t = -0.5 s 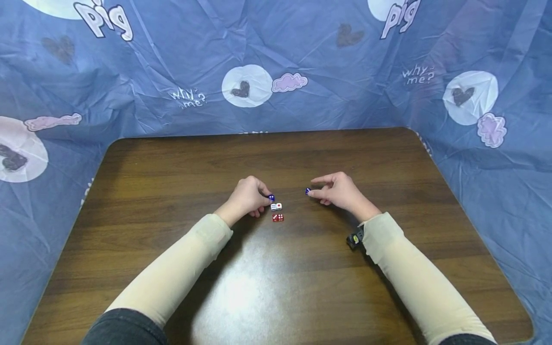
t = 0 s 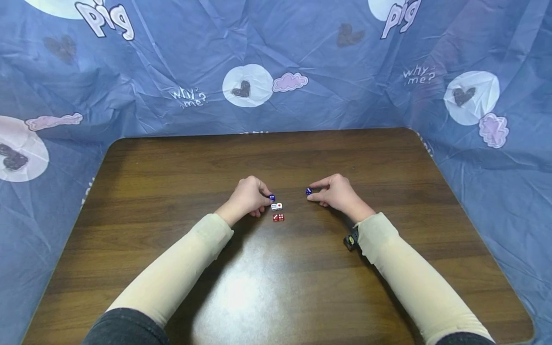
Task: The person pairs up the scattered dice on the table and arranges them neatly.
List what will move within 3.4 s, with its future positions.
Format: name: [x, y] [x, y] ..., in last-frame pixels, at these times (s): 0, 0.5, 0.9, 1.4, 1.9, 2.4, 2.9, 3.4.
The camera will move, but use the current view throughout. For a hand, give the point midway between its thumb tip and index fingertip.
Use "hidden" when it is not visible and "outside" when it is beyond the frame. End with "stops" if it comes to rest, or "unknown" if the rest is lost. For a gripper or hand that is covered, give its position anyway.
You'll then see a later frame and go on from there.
blue die: [309, 191] [309, 191] [309, 191] [305, 190] [291, 193] [279, 196] [278, 197] hidden
right hand: [305, 192] [304, 192] [304, 192] [301, 192] [287, 194] [276, 197] [276, 197] unknown

